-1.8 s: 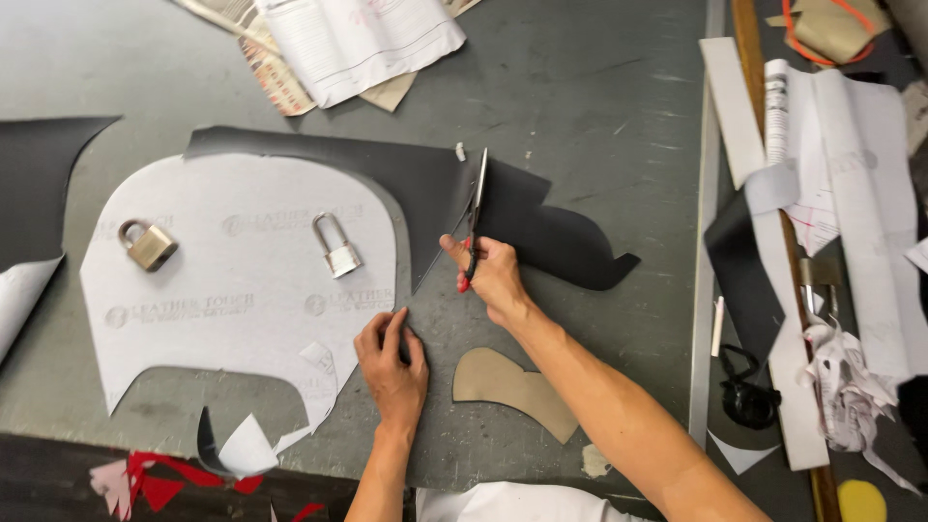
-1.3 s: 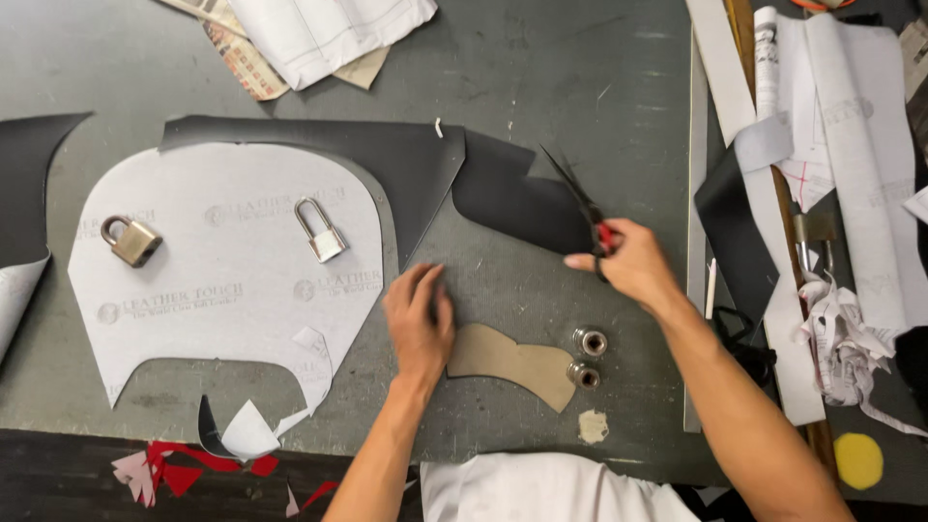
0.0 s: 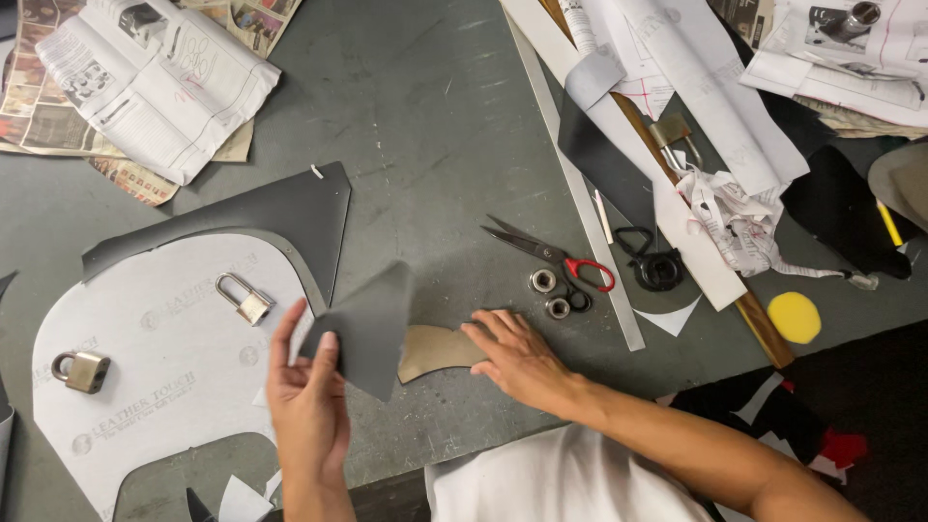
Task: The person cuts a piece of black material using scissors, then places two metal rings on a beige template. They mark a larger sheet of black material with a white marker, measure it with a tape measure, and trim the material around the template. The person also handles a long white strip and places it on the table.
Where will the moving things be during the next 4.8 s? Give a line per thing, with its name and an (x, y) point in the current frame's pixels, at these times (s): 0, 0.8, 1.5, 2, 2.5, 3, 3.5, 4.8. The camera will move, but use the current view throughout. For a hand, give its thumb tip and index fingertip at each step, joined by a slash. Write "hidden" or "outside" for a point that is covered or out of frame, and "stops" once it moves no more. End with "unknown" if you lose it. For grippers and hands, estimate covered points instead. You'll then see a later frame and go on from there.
small black leather piece: (365, 331) (399, 366) (432, 372) (430, 371) (424, 386) (428, 381) (437, 375) (426, 374)
beige template: (447, 349) (679, 294) (568, 312) (492, 324) (432, 367) stops
metal ring weight: (542, 281) (542, 281) (542, 281) (542, 281) (542, 281) (542, 281) (545, 281) (475, 366)
metal ring weight: (558, 307) (558, 307) (558, 307) (558, 307) (558, 307) (561, 306) (561, 295) (503, 362)
left hand: (330, 342)/(302, 301) (417, 403)/(416, 383) (463, 392)/(429, 361) (352, 397)/(344, 377) (391, 413)/(382, 378) (394, 392)/(377, 368) (372, 394)/(375, 365) (471, 397)/(443, 363)
right hand: (477, 366)/(468, 325) (705, 290)/(696, 270) unknown

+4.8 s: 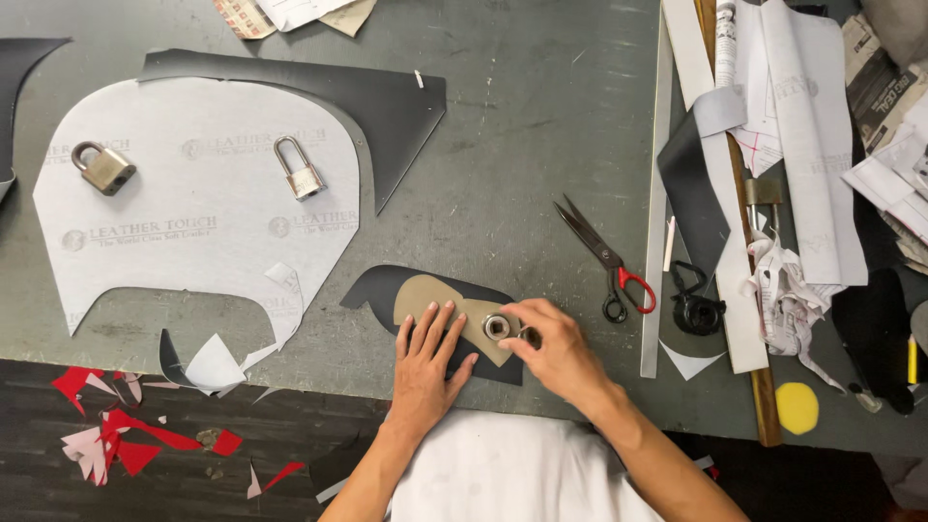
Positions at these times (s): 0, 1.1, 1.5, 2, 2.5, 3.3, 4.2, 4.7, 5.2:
metal ring weight: (497, 328) (432, 306) stops
metal ring weight: (528, 335) (496, 327) stops
brass padlock: (104, 168) (104, 168) (104, 168) (104, 168) (104, 168) (104, 168) (228, 165) (404, 201) (406, 178)
silver long-shackle padlock: (299, 170) (299, 170) (299, 170) (299, 170) (299, 170) (292, 170) (474, 155) stops
long angular black leather offcut: (377, 109) (377, 109) (377, 109) (377, 109) (377, 109) (377, 109) (377, 109) (196, 57) hidden
left hand: (472, 357)/(460, 315) (396, 290)/(382, 275) (499, 332)/(549, 309) (544, 505)/(572, 460) (500, 442)/(523, 484) (139, 349)/(106, 342) (260, 182)/(221, 151) (423, 221)/(403, 173) (371, 245)/(345, 204)
right hand: (503, 342)/(505, 313) (614, 310)/(597, 342) (511, 370)/(481, 315) outside/(468, 503) (455, 512)/(403, 421) (325, 204)/(333, 163) (413, 156)/(447, 106) (252, 155)/(225, 130) (498, 234)/(503, 215)

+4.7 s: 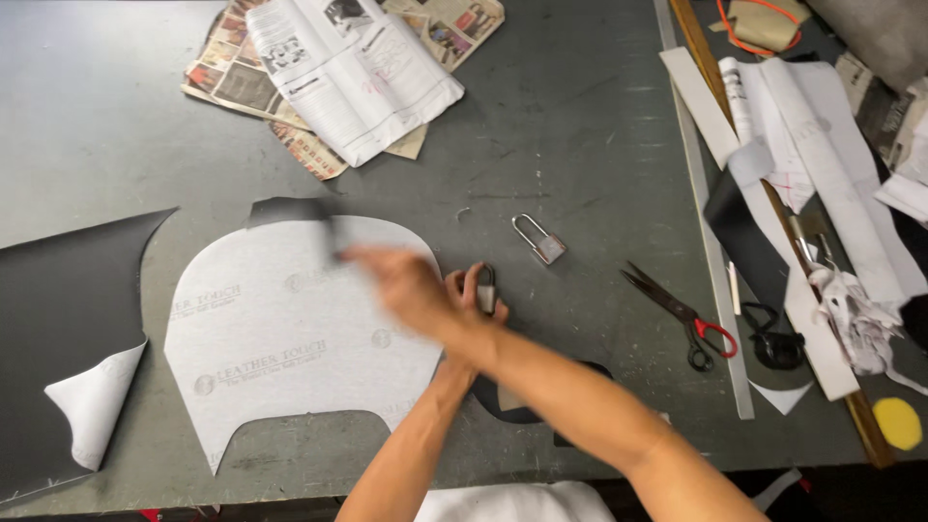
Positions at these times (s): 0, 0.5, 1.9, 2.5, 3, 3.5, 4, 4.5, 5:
brass padlock: (486, 293) (485, 273) stops
rounded black leather panel with white backing: (304, 319) (304, 319) (300, 321) (282, 317) (229, 258) (308, 306) (282, 318) stops
white marker stick: (734, 287) (734, 287) (745, 280) (675, 301) (548, 365) (367, 366) (363, 365) (335, 370) (316, 379)
left hand: (499, 305)/(476, 266) (456, 334)/(428, 302) (408, 321)/(402, 312) (382, 293)/(385, 303) (55, 259)/(91, 269) (230, 351)/(175, 317) (311, 382)/(296, 354) (343, 397)/(294, 359) (342, 398)/(294, 360)
right hand: (366, 288)/(340, 271) (580, 309)/(577, 290) (723, 274)/(738, 259) (676, 293)/(677, 270) (563, 336)/(550, 345) (373, 358)/(374, 349) (368, 354)/(369, 345) (338, 357)/(338, 349) (333, 355)/(330, 348)

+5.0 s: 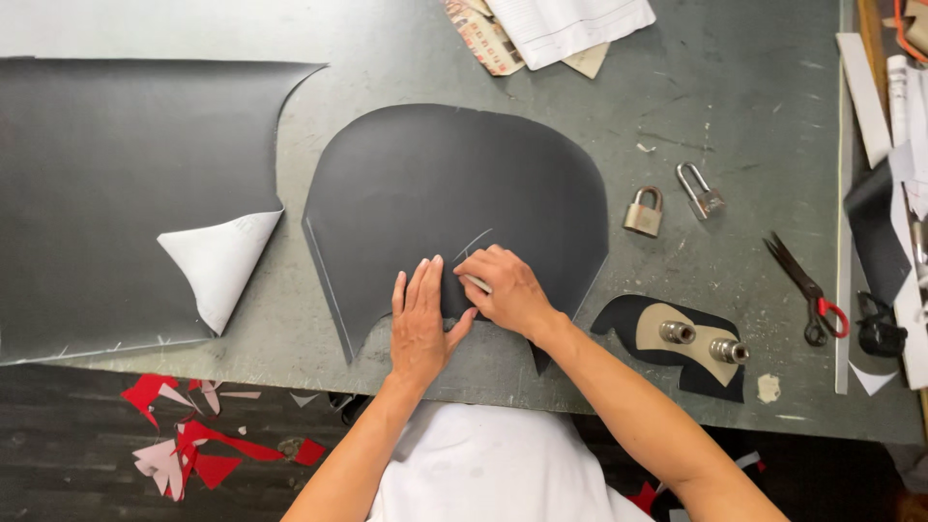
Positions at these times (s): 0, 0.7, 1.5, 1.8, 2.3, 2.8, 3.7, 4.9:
rounded black leather panel with white backing: (457, 215) (465, 193) (465, 147) (464, 146) (471, 148) (459, 224) (452, 235) outside
rounded black leather panel: (465, 293) (465, 293) (465, 293) (465, 293) (465, 293) (465, 293) (442, 352) outside
white marker stick: (476, 283) (544, 248) (466, 298) (468, 300) (529, 284) (616, 278) (573, 280) hidden
left hand: (472, 310)/(437, 261) (459, 267)/(455, 235) (454, 220)/(461, 187) (453, 220)/(460, 187) (448, 222)/(457, 190) (419, 311)/(426, 277) (308, 287)/(252, 266) (534, 325)/(557, 305)
right hand: (475, 265)/(472, 257) (528, 242)/(529, 232) (460, 286)/(457, 277) (463, 290)/(462, 283) (520, 277)/(521, 266) (588, 268)/(601, 257) (546, 286)/(565, 263) outside

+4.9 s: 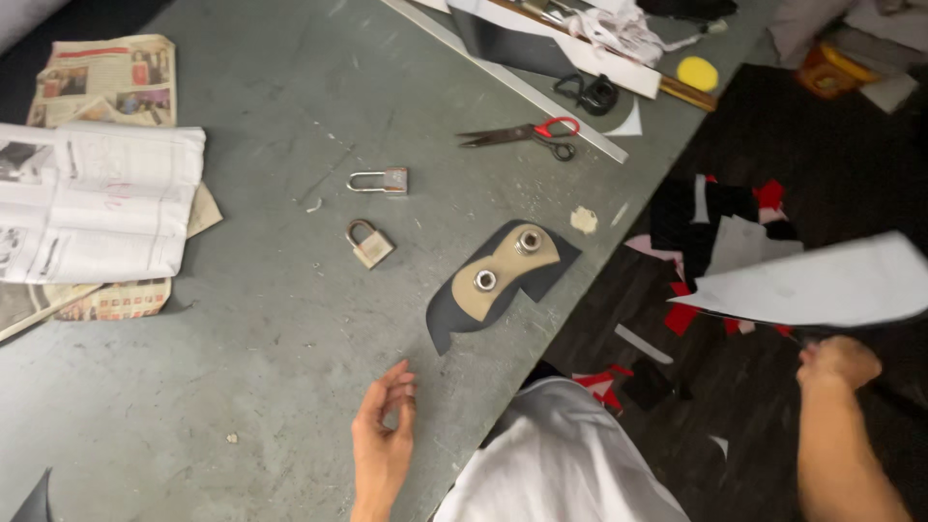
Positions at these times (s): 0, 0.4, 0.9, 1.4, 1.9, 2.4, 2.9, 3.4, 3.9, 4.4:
white marker stick: hidden (670, 122) (565, 238) (437, 380) outside outside outside outside outside (247, 482)
black tape measure: (597, 96) (597, 96) (508, 235) (406, 395) outside outside outside outside outside outside
large black leather sheet: (32, 502) (32, 502) (32, 502) outside outside stops
left hand: (408, 400)/(405, 367) (432, 376)/(422, 353) outside outside outside outside outside outside outside outside
right hand: (841, 313)/(840, 310) (632, 121)/(644, 98) unknown

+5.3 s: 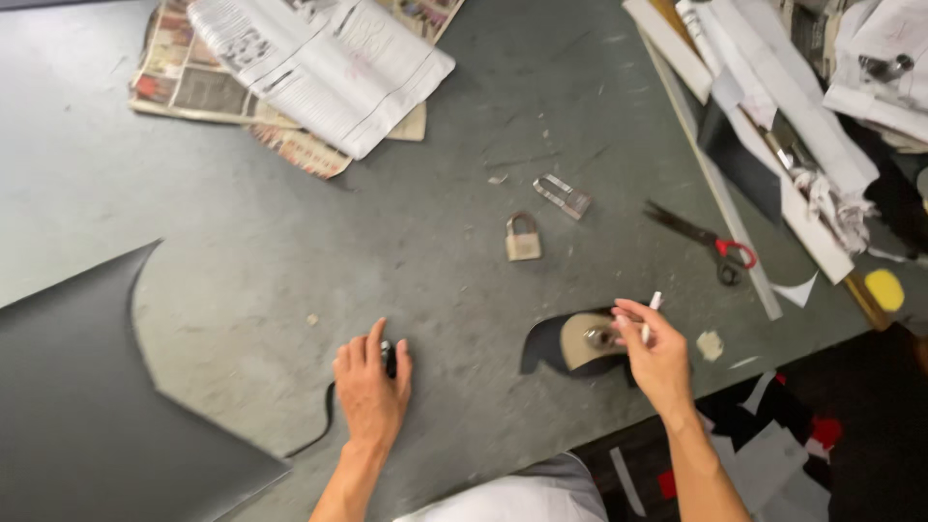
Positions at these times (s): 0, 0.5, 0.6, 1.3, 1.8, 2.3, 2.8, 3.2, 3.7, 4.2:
small black leather piece: (580, 345) (580, 345) (580, 345) (611, 350) (594, 350) (591, 349) (594, 349) (597, 348) (600, 348) (615, 346)
white marker stick: (650, 316) (692, 283) (686, 272) (679, 257) (675, 264) (671, 261) (672, 262) (674, 263) stops
black tape measure: (386, 358) (417, 339) (426, 334) stops
left hand: (403, 345)/(381, 322) (469, 321)/(445, 299) (510, 332)/(487, 309) (535, 348)/(524, 333) (512, 342)/(503, 329) (502, 336)/(497, 326) (502, 337)/(498, 326) (501, 337)/(497, 325) (503, 333)/(500, 326) (509, 343)/(502, 327)
right hand: (619, 316)/(615, 300) (679, 289)/(672, 275) (670, 282)/(662, 270) (662, 266)/(654, 257) (663, 270)/(654, 259) (661, 269)/(651, 259) (660, 268)/(651, 259) (662, 268)/(653, 259) (665, 267)/(657, 258) (679, 284)/(667, 271)

